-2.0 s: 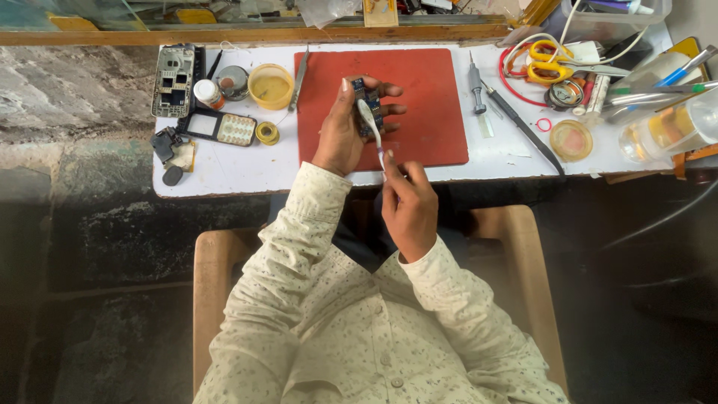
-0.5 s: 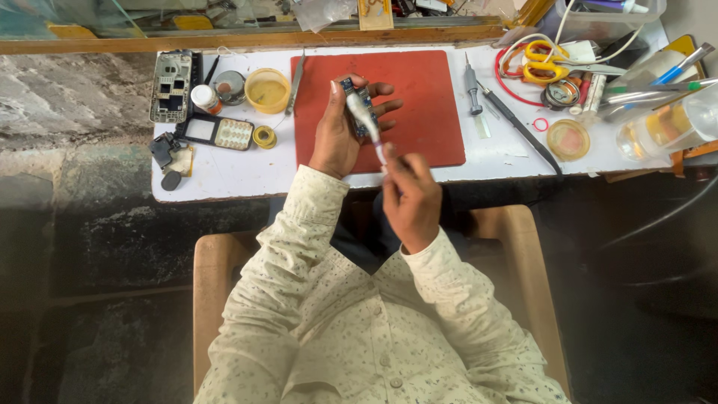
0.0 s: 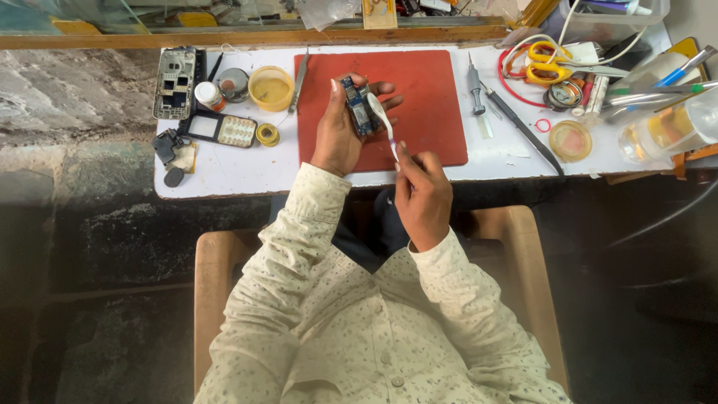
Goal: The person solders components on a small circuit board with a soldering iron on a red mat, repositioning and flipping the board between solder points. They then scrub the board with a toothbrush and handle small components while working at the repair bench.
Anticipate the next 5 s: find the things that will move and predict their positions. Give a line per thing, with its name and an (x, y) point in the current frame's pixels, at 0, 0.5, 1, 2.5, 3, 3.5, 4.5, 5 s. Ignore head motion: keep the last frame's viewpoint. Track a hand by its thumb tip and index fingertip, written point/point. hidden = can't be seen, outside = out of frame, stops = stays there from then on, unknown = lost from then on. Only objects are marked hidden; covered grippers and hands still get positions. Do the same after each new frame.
white and purple toothbrush: (392, 139) (398, 139) (401, 144) (414, 159) (391, 161) (370, 164) (377, 172) (374, 171)
left hand: (330, 82)/(363, 85) (332, 81)/(366, 84) (334, 81)/(365, 85) (332, 81)/(363, 85) (322, 80)/(355, 88) (314, 83)/(344, 88) stops
right hand: (403, 168)/(398, 144) (411, 165)/(407, 142) (414, 170)/(409, 147) (421, 184)/(421, 163) (399, 187)/(398, 165) (385, 196)/(377, 168) stops

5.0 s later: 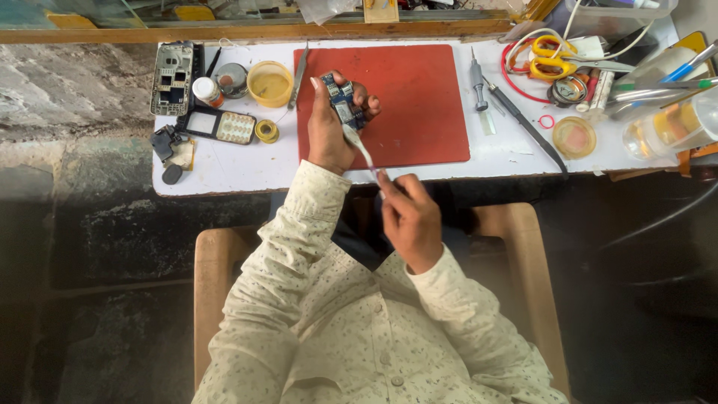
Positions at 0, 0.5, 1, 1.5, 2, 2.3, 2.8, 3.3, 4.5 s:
small blue circuit board: (343, 102) (343, 102) (354, 106) stops
white and purple toothbrush: (372, 169) (371, 166) (372, 142) (365, 129) (366, 113) (367, 142) (368, 120) (386, 136) (388, 140)
left hand: (312, 80)/(341, 86) (313, 80)/(342, 86) (322, 79)/(355, 85) (321, 77)/(355, 82) (328, 78)/(363, 83) (322, 78)/(354, 83) stops
right hand: (389, 195)/(379, 167) (388, 190)/(377, 162) (386, 170)/(380, 144) (377, 163)/(372, 134) (378, 149)/(371, 118) (379, 171)/(375, 142) (380, 154)/(375, 124) (397, 163)/(393, 139) (401, 166)/(394, 142)

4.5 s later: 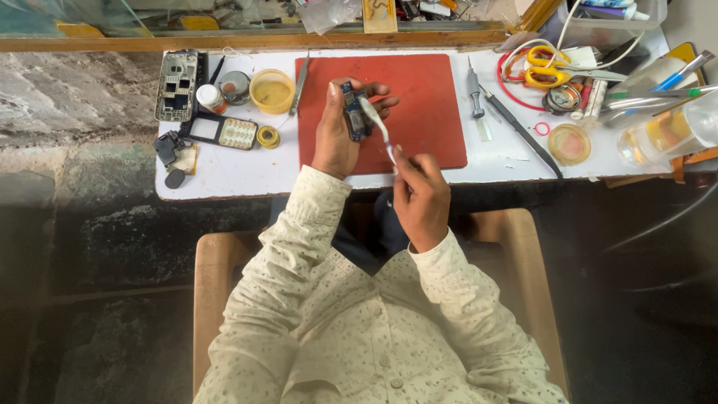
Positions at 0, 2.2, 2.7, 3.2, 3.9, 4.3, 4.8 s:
small blue circuit board: (356, 111) (356, 116) (352, 128) (361, 124) (405, 124) (417, 127) (423, 125)
white and purple toothbrush: (388, 145) (631, 71) stops
left hand: (328, 87)/(358, 88) (330, 91)/(355, 94) (321, 104)/(349, 104) (330, 104)/(358, 105) (382, 111)/(389, 92) (400, 124)/(388, 91) (397, 126)/(393, 99)

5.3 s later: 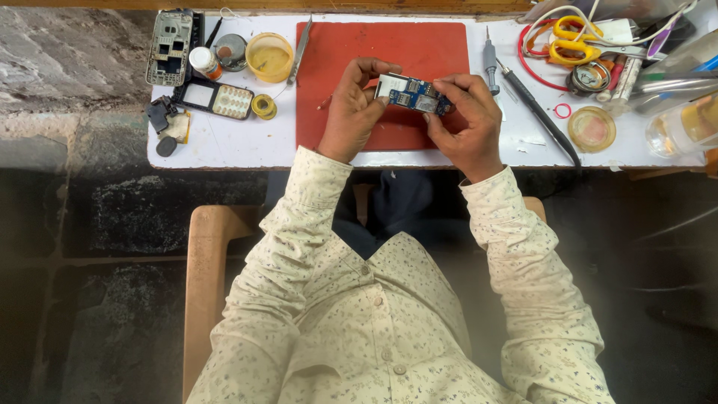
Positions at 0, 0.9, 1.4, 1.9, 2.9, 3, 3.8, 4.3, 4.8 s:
small blue circuit board: (413, 94) (416, 94) (413, 102) (405, 111) stops
left hand: (385, 100)/(385, 68) (391, 102)/(390, 70) (393, 109)/(394, 86) (371, 130)/(372, 108) (356, 115)/(347, 92) (339, 111)/(330, 93) (324, 108)/(311, 100) (218, 126)/(206, 116) (176, 159)/(151, 146)
right hand: (430, 114)/(436, 83) (431, 112)/(437, 81) (425, 114)/(432, 85) (418, 125)/(423, 87) (419, 122)/(425, 82) stops

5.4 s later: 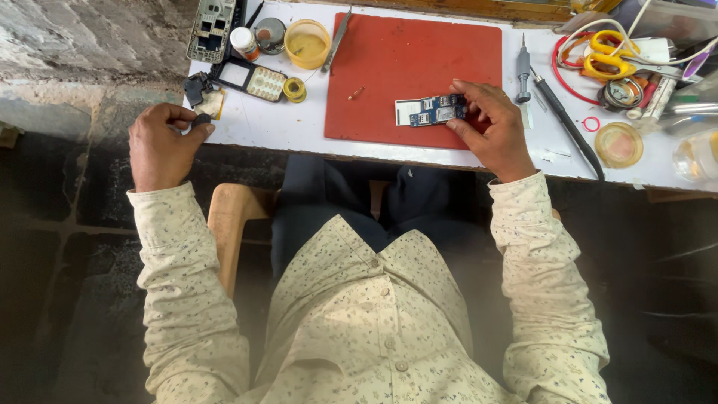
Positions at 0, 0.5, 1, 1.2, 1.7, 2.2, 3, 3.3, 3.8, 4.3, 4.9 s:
small black oval speaker: (202, 120) (234, 120) (397, 97) (409, 103) (437, 147) (436, 111) (435, 115) (436, 116) (433, 115) (436, 117) (434, 109)
left hand: (209, 130)/(190, 120) (238, 133)/(229, 120) (401, 106)/(390, 97) (415, 109)/(403, 98) (441, 156)/(431, 143) (439, 123)/(433, 103) (438, 128)/(428, 105) (440, 129)/(435, 100) (439, 130)/(435, 104) (438, 130)/(438, 105) (440, 120)/(440, 96)
right hand: (449, 126)/(455, 83) (449, 122)/(456, 90) (444, 129)/(451, 121) (448, 127)/(452, 111) (462, 116)/(455, 102) (477, 101)/(476, 90) (454, 118)/(454, 115) (454, 119)/(455, 118) (463, 114)/(459, 111) (454, 114)/(454, 118) (514, 85)/(515, 84)

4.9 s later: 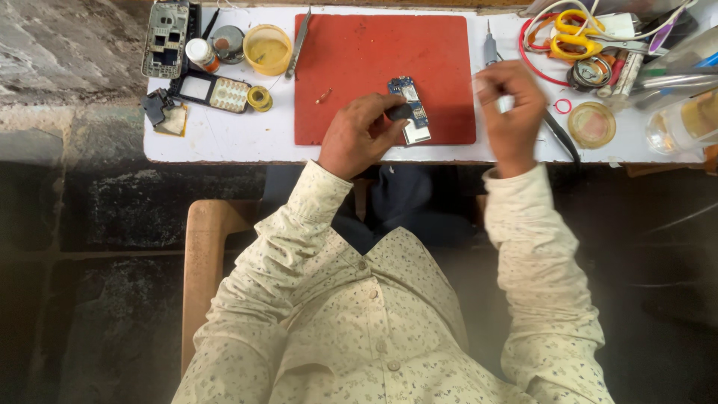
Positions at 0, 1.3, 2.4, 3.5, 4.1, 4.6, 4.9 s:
small black oval speaker: (398, 112) (362, 73) stops
short thin wire piece: hidden (594, 90) (508, 111) (446, 104) (365, 37) stops
left hand: (405, 124)/(402, 100) (296, 96)/(295, 88) (295, 117)/(297, 105) (290, 119)/(291, 107) stops
right hand: (476, 82)/(477, 82) (595, 94)/(609, 84) (521, 122)/(517, 110) (454, 114)/(463, 109) (373, 37)/(375, 32) (371, 39)/(373, 37) (370, 40)/(372, 38)

